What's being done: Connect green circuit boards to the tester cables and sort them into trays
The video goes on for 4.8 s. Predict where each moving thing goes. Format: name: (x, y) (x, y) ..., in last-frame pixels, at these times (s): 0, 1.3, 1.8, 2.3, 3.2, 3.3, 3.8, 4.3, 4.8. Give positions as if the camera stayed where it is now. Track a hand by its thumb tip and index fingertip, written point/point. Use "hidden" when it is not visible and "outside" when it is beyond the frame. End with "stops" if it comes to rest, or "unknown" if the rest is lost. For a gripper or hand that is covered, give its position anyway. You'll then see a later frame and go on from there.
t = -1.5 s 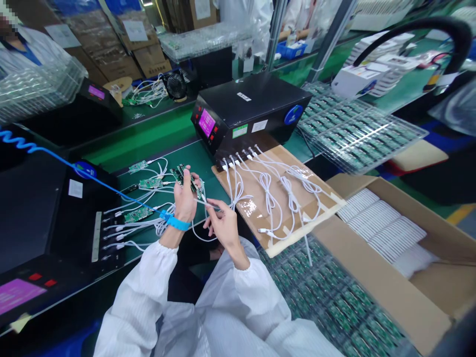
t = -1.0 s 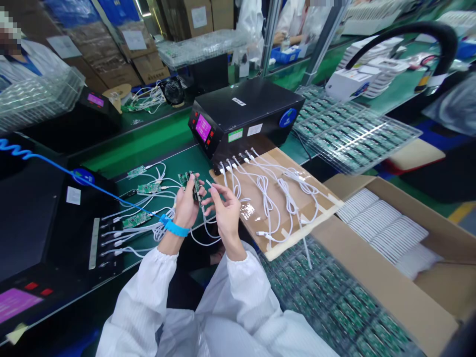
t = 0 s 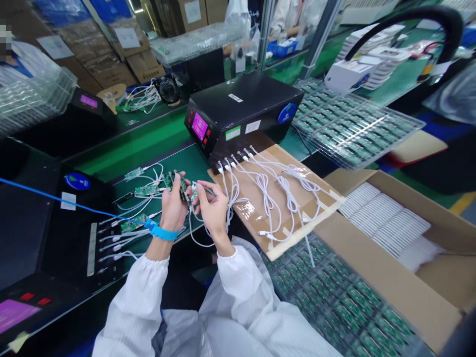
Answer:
bunch of green circuit boards: (175, 183) (189, 184) (181, 181) (186, 184) (196, 202) (204, 203) (208, 210) (199, 218) (200, 219)
green circuit board: (193, 194) (199, 192) (194, 191) (198, 190) (205, 189) stops
white tester cable: (199, 215) hidden (201, 215) (203, 213) (207, 209) stops
white tester cable: (264, 192) (264, 192) (264, 192) (264, 192) (264, 192) (264, 192) (259, 178) (237, 173) (237, 172)
left hand: (179, 171)/(186, 173) (199, 177)/(202, 176) (192, 173)/(191, 179) (200, 178)/(198, 191) (199, 188)/(207, 190) (208, 193)/(215, 194) (205, 200)/(215, 198) (196, 206)/(207, 204) (197, 206)/(207, 204)

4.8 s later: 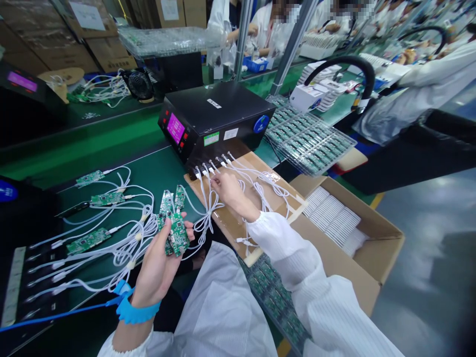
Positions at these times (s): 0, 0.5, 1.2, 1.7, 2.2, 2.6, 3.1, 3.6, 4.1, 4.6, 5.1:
bunch of green circuit boards: (175, 232) (181, 234) (209, 228) (207, 229) (204, 230) (205, 228) (215, 232) (216, 231) (210, 236) (206, 246) (192, 267)
green circuit board: hidden hidden (220, 222) (219, 221) (219, 221) (221, 221) (228, 224) (228, 224) (226, 228) (224, 234) (225, 235)
white tester cable: (216, 178) (228, 181) (246, 224) (245, 229) (245, 227) (248, 231) (244, 235) (248, 235) (252, 235) (257, 234) (260, 206)
white tester cable: (266, 203) (266, 203) (266, 203) (266, 203) (266, 203) (266, 203) (266, 203) (266, 203) (266, 203) (266, 203) (276, 233)
left hand: (172, 217)/(184, 214) (181, 222)/(189, 212) (225, 220)/(220, 210) (220, 217)/(217, 205) (222, 221)/(215, 210) (226, 221)/(216, 211) (220, 218)/(225, 217) (226, 220)/(227, 219) (220, 225)/(219, 222) (220, 243)/(218, 236) (204, 256)/(199, 246)
right hand: (215, 183)/(214, 191) (230, 187)/(224, 189) (255, 227)/(245, 224) (248, 235)/(243, 233) (246, 232)/(242, 231) (257, 212)/(255, 203) (232, 215)/(224, 215) (232, 219)/(225, 219) (264, 228)/(247, 217) (294, 252)/(262, 238) (280, 248)/(266, 245)

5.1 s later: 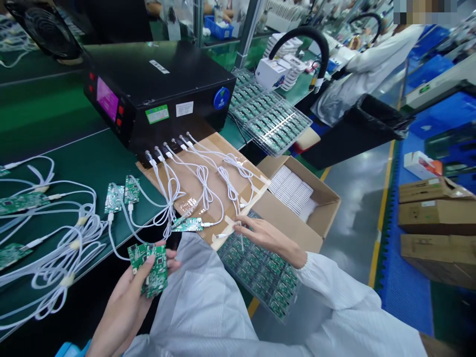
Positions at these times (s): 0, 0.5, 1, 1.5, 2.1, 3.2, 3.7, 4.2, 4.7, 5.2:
bunch of green circuit boards: (149, 267) (176, 212) (175, 213) (171, 214) (177, 210) (189, 214) (193, 212) (188, 221) (202, 212) (217, 202)
green circuit board: hidden (192, 211) (192, 211) (193, 210) (201, 212) (214, 223) (216, 221) (220, 217) (230, 225) (230, 225)
white tester cable: (238, 216) (214, 227) (213, 226) (214, 222) (223, 222) (226, 236) (232, 232) (235, 230) (240, 229) (240, 229)
white tester cable: (244, 172) (244, 172) (244, 172) (244, 172) (244, 172) (244, 172) (244, 172) (244, 172) (246, 211) (237, 202)
left hand: (160, 253)/(160, 241) (191, 199)/(192, 192) (190, 199)/(191, 191) (189, 198)/(187, 191) (192, 202)/(187, 191) (205, 209)/(207, 206) (209, 207)/(210, 208) (178, 209)/(199, 207) (211, 207)/(206, 196) (225, 201)/(217, 193)
right hand: (245, 228)/(232, 227) (223, 226)/(221, 222) (221, 223)/(217, 221) (219, 224)/(215, 220) (254, 208)/(244, 198) (214, 209)/(209, 210) (222, 218)/(218, 201) (234, 232)/(228, 230) (246, 219)/(243, 211) (248, 206)/(236, 201)

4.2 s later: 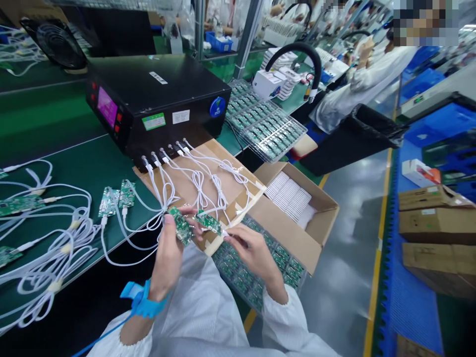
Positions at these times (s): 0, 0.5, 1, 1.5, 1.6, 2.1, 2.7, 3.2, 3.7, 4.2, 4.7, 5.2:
bunch of green circuit boards: (179, 225) (193, 216) (210, 206) (211, 208) (212, 208) (212, 208) (214, 206) (224, 207) stops
green circuit board: (209, 222) (219, 230) (219, 230) (219, 230) (219, 230) (219, 230) (219, 230) hidden hidden hidden hidden hidden
white tester cable: (239, 178) (243, 215) (236, 206) (235, 207) (236, 207) (236, 210) (239, 211) (235, 179) stops
left hand: (169, 213)/(192, 212) (202, 211)/(198, 201) (217, 206)/(210, 198) (222, 210)/(212, 202) (223, 210)/(215, 201) (223, 209)/(214, 202) (212, 202)/(211, 199) (218, 199)/(225, 199) (222, 200)/(229, 200) (227, 200)/(230, 200) (229, 198)/(232, 198) (228, 196)/(230, 196)
right hand: (226, 237)/(221, 236) (239, 224)/(237, 216) (241, 211)/(229, 206) (240, 211)/(229, 206) (241, 212)/(229, 206) (241, 214)/(233, 205) (270, 173)/(269, 175) (225, 194)/(223, 190) (227, 196)/(227, 193) (228, 198)/(229, 195) (230, 196)/(227, 193) (232, 200)/(226, 193)

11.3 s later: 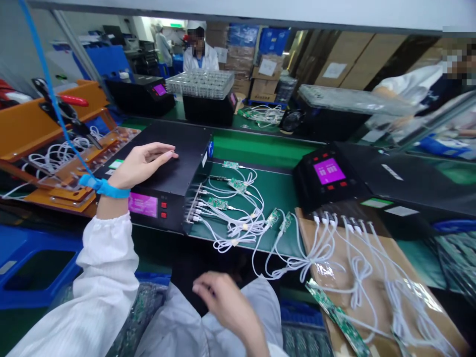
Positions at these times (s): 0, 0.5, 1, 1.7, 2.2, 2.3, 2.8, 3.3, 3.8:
green circuit board: (237, 184) (237, 184) (237, 184) (237, 185) (236, 185) (234, 187) (258, 176) (251, 177) (240, 179)
green circuit board: (217, 203) (214, 200) (214, 194) (221, 189) (229, 193) (226, 195) (250, 185) (245, 183) hidden
left hand: (177, 154)/(176, 150) (174, 152)/(174, 149) (179, 186)/(184, 183) (215, 200)/(215, 193) (228, 183)/(231, 195) (230, 181)/(228, 197) (247, 189)/(242, 198) (245, 195)/(242, 206) (232, 190)/(231, 194)
right hand: (195, 290)/(190, 291) (218, 200)/(215, 196) (216, 200)/(211, 199) (220, 193)/(218, 192) (235, 190)/(231, 188) (235, 193)/(229, 186) (247, 175)/(246, 172) (259, 163)/(258, 161) (236, 186)/(234, 180)

